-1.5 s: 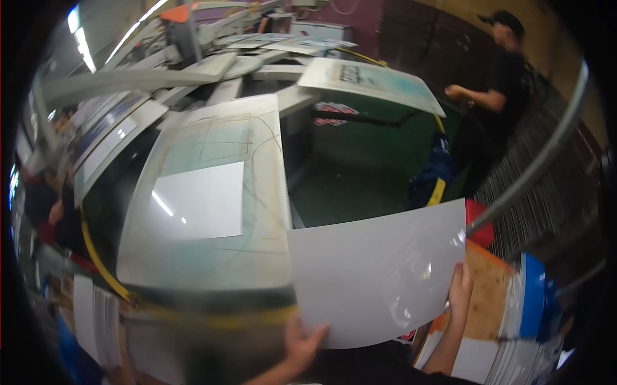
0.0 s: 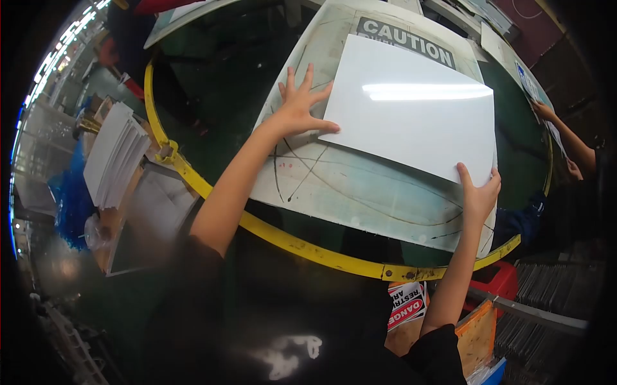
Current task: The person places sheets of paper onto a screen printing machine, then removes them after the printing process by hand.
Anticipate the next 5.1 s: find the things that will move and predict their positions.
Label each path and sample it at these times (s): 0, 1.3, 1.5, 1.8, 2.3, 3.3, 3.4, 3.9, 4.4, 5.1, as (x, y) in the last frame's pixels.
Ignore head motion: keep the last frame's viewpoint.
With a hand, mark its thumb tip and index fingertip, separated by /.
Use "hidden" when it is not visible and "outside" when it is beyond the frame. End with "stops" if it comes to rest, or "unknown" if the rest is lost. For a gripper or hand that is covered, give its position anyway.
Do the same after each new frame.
glossy white sheet: (410, 108) (402, 122) (401, 122) (412, 129) stops
glossy white sheet: hidden hidden hidden hidden outside outside outside outside (488, 330) (446, 244)
left hand: (336, 135)/(331, 89) (329, 135)/(327, 91) (327, 135)/(328, 90) (332, 137)/(358, 94) (332, 283)/(355, 289) (346, 321)/(365, 332) (347, 325)/(366, 334) outside/(422, 366) (409, 326)/(407, 318) (359, 267)/(356, 243)
right hand: (462, 164)/(493, 169) (443, 166)/(474, 172) (444, 168)/(471, 162) (451, 230)/(469, 207) (408, 378)/(427, 377) (445, 383)/outside (458, 383)/outside (503, 380)/(512, 370) (529, 345)/(543, 340) (476, 309)/(492, 302)

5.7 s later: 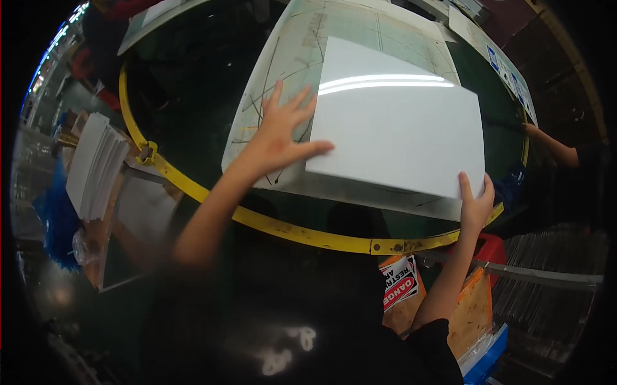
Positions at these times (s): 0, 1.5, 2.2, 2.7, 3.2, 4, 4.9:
glossy white sheet: (399, 123) (372, 98) (383, 101) stops
glossy white sheet: hidden hidden hidden (426, 383) outside (543, 361) (495, 262)
left hand: (328, 151)/(318, 101) (305, 110)/(299, 85) (309, 114)/(305, 95) (353, 282)/(365, 269) (386, 335)/(401, 323) (402, 307)/(409, 291) (351, 262)/(352, 237)
right hand: (463, 174)/(482, 173) (423, 134)/(449, 137) (448, 170)/(458, 154) (416, 346)/(431, 344) (475, 355)/(459, 361) (518, 312)/(526, 302) (449, 288)/(471, 277)

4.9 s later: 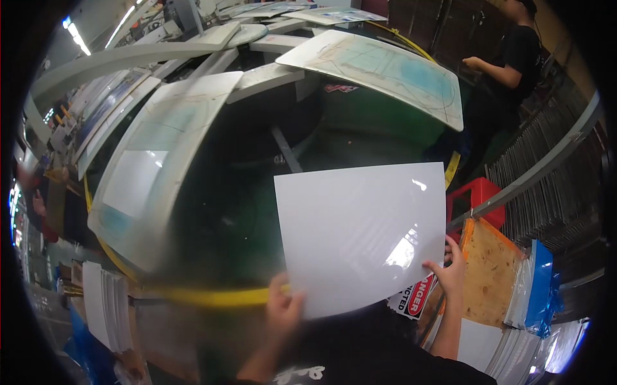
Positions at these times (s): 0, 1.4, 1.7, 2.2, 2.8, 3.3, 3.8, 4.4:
glossy white sheet: (362, 236) (222, 171) (220, 173) (221, 174) (222, 175) (217, 178) (225, 180) (187, 195)
left hand: (301, 293)/(293, 275) (229, 206)/(210, 179) (230, 206)/(210, 179) (230, 205)/(211, 180) (228, 205)/(212, 184) (227, 204)/(210, 190) (226, 205)/(216, 192) (246, 225)/(240, 203)
right hand: (426, 263)/(446, 238) (320, 159)/(341, 132) (322, 160)/(342, 134) (321, 162)/(342, 136) (321, 163)/(342, 137) (321, 164)/(339, 140) (321, 167)/(331, 156) (406, 245)/(412, 222)

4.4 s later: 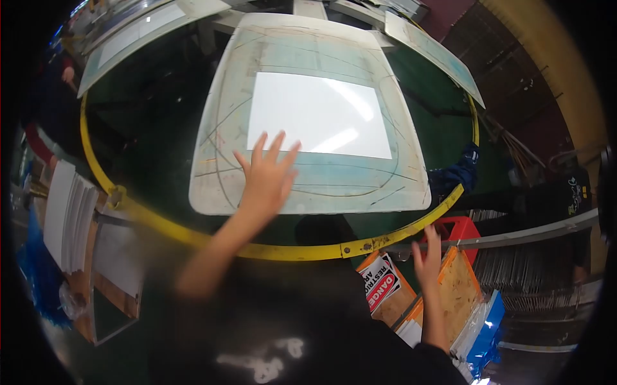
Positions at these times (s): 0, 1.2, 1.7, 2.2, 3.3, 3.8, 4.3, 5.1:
glossy white sheet: (411, 333) (422, 356) (429, 355) (438, 277) (321, 111) (314, 115) (315, 117) (321, 117)
left hand: (290, 173)/(295, 149) (371, 303)/(386, 297) (371, 311)/(382, 304) (386, 305)/(392, 284) (263, 146)/(250, 114) (262, 150)/(248, 117) stops
right hand: (415, 247)/(427, 229) (414, 331)/(422, 326) (449, 317)/(444, 329) (475, 216)/(470, 192) (377, 142)/(405, 136) (373, 143)/(399, 137) (371, 147)/(397, 141) (371, 150)/(396, 145)

